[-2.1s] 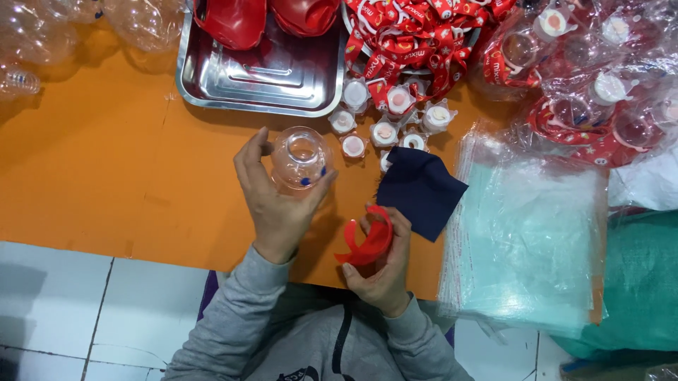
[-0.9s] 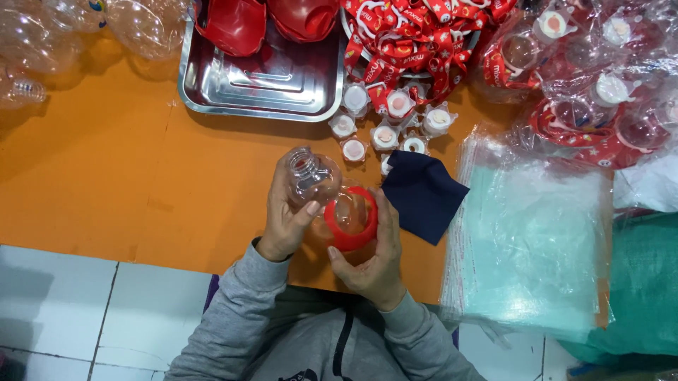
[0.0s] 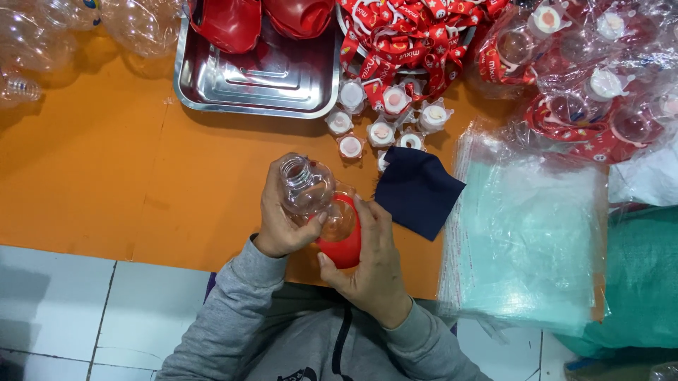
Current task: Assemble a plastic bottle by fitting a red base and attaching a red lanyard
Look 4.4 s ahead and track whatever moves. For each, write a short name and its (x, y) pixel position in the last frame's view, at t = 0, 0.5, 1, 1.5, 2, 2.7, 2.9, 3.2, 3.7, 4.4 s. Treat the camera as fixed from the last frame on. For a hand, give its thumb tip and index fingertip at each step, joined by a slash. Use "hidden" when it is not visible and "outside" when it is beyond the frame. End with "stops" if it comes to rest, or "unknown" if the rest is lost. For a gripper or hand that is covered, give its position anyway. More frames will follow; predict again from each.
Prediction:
clear snowman-shaped bottle: (317, 199) (315, 200) (312, 199) (334, 203) (347, 189) (355, 198) stops
red plastic base piece: (340, 235) (340, 233) (334, 230) (344, 214) (354, 194) stops
left hand: (324, 211)/(303, 158) (315, 217)/(300, 159) (317, 218)/(298, 157) (326, 237)/(306, 154) (360, 232)/(321, 160) (364, 252)/(331, 167) (364, 241)/(340, 169) (359, 241)/(343, 172) stops
right hand: (320, 256)/(355, 197) (321, 255)/(355, 197) (315, 253)/(346, 194) (324, 238)/(371, 173) (361, 219)/(367, 178) (362, 225)/(374, 180) (358, 226)/(369, 182) (347, 227)/(363, 184) stops

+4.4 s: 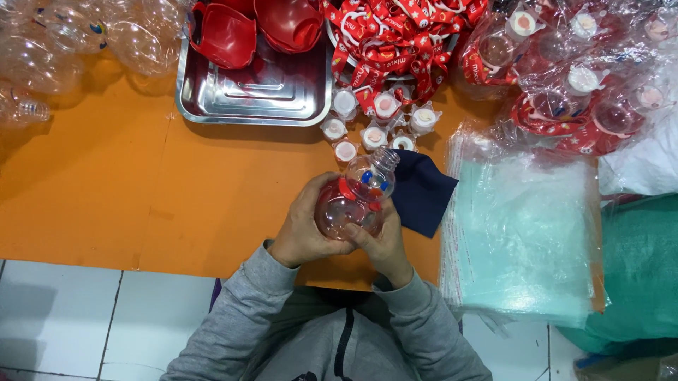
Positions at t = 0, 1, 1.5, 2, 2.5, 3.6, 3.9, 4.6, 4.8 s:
clear snowman-shaped bottle: (355, 198) (350, 193) (351, 192) (353, 194) (349, 193) (328, 183) (327, 181) (318, 178) (320, 178)
red plastic base piece: (350, 198) (346, 189) (346, 190) (348, 191) (342, 190) (327, 172) (326, 170) (318, 168) (320, 168)
navy blue cloth: (423, 190) (423, 190) (423, 190) (423, 190) (423, 190) (423, 190) (418, 189) (428, 205) (432, 207)
left hand: (359, 238)/(341, 176) (353, 230)/(331, 166) (351, 237)/(330, 164) (351, 236)/(332, 167) (343, 228)/(328, 168) (354, 213)/(305, 154) (351, 206)/(310, 152) (346, 204)/(295, 149) (344, 202)/(296, 152)
right hand: (346, 225)/(359, 185) (346, 219)/(365, 180) (344, 218)/(361, 176) (348, 220)/(363, 177) (337, 223)/(370, 170) (361, 215)/(375, 182) (375, 216)/(394, 190) (389, 229)/(405, 225) (389, 226)/(405, 215)

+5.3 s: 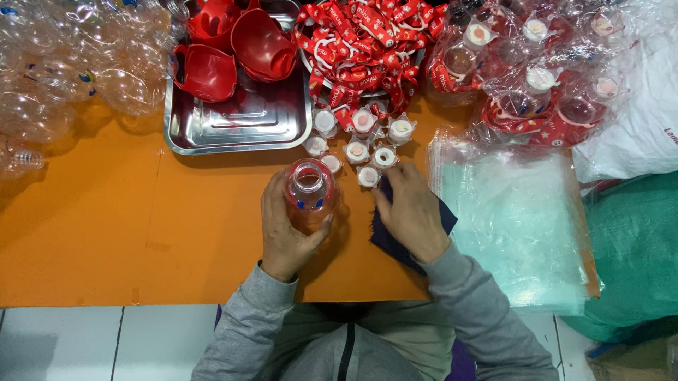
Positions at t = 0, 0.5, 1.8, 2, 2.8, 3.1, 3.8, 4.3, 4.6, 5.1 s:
clear snowman-shaped bottle: (309, 196) (310, 195) (312, 196) (312, 197) (323, 204) stops
white wrapped bottle cap: (368, 177) (368, 177) (354, 192) (352, 201) (300, 185) (304, 182) (307, 187) (310, 188) (312, 183) (306, 178)
left hand: (333, 217)/(290, 172) (332, 218)/(289, 174) (333, 218)/(291, 174) (332, 220)/(291, 175) (342, 229)/(305, 179) stops
right hand: (375, 190)/(382, 174) (390, 162)/(385, 153) (359, 206)/(359, 182) (358, 212)/(358, 190) (323, 198)/(305, 171) (315, 200)/(317, 176) (301, 216)/(343, 177) (297, 222)/(343, 173) (305, 202)/(338, 179) (321, 193)/(324, 181)

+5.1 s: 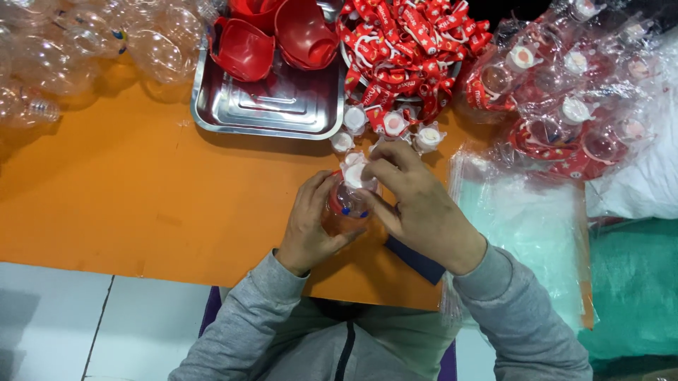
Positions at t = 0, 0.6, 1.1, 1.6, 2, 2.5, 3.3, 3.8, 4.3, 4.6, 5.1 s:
clear snowman-shaped bottle: (350, 201) (315, 191) (318, 191) (319, 190) (335, 197) stops
red plastic base piece: (339, 190) (316, 181) (318, 181) (316, 178) (325, 183) (323, 184) (325, 187) stops
white wrapped bottle cap: (358, 176) (373, 189) stops
white wrapped bottle cap: (354, 160) (354, 160) (354, 160) (358, 161) (344, 173) (340, 177) (343, 183) stops
left hand: (366, 227)/(338, 176) (340, 214)/(298, 166) (338, 215)/(299, 167) (338, 213)/(301, 167) (350, 224)/(321, 172) (350, 223)/(320, 172) (359, 219)/(324, 173) (358, 217)/(324, 173) stops
right hand: (360, 192)/(366, 180) (372, 200)/(380, 201) (353, 183)/(369, 167) (352, 166)/(358, 153) (346, 188)/(338, 169) (342, 193)/(340, 176) (331, 193)/(337, 163) (318, 194)/(340, 162) (322, 195)/(331, 142) (320, 208)/(334, 139) (323, 205)/(344, 134)

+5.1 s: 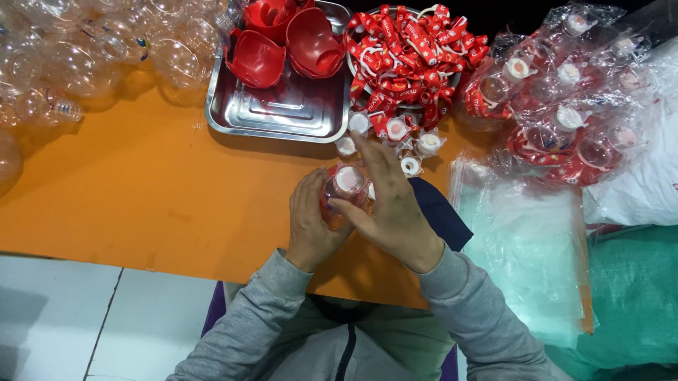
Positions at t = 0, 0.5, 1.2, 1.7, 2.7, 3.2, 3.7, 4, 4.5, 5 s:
clear plastic bag: hidden hidden hidden hidden hidden hidden hidden (549, 270) (531, 265) (475, 245)
left hand: (362, 212)/(328, 174) (357, 219)/(318, 168) (362, 222)/(332, 179) (370, 226)/(329, 177) (365, 220)/(332, 174) (364, 217)/(326, 176) (353, 233)/(317, 197) (401, 270)/(402, 258) (447, 278)/(453, 258) (431, 246)/(441, 231)
right hand: (330, 199)/(351, 132) (320, 218)/(372, 139) (340, 244)/(368, 206) (356, 258)/(373, 220) (349, 258)/(360, 220) (347, 253)/(350, 236) (369, 269)/(369, 252) (493, 265)/(510, 253) (530, 268)/(534, 250) (437, 285)/(454, 255)

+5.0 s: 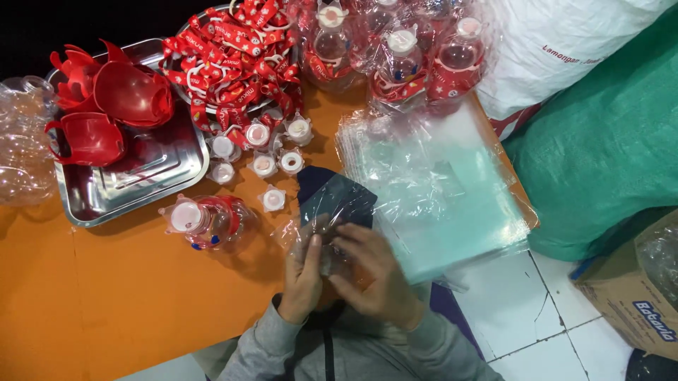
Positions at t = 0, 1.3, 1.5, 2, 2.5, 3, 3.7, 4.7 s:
clear plastic bag: (344, 222) (294, 291) (295, 291) (290, 288) (265, 298) (257, 300) outside (381, 190)
left hand: (318, 239)/(327, 216) (237, 318)/(265, 285) (225, 314)/(242, 294) (254, 332)/(241, 297) (218, 329)/(228, 316) (185, 345)/(169, 328) outside (181, 290)/(179, 272)
right hand: (332, 277)/(335, 240) (385, 220)/(374, 204) (386, 220)/(376, 217) (372, 227)/(362, 227) (339, 251)/(340, 225) (336, 267)/(335, 258) outside (443, 156)/(440, 154)

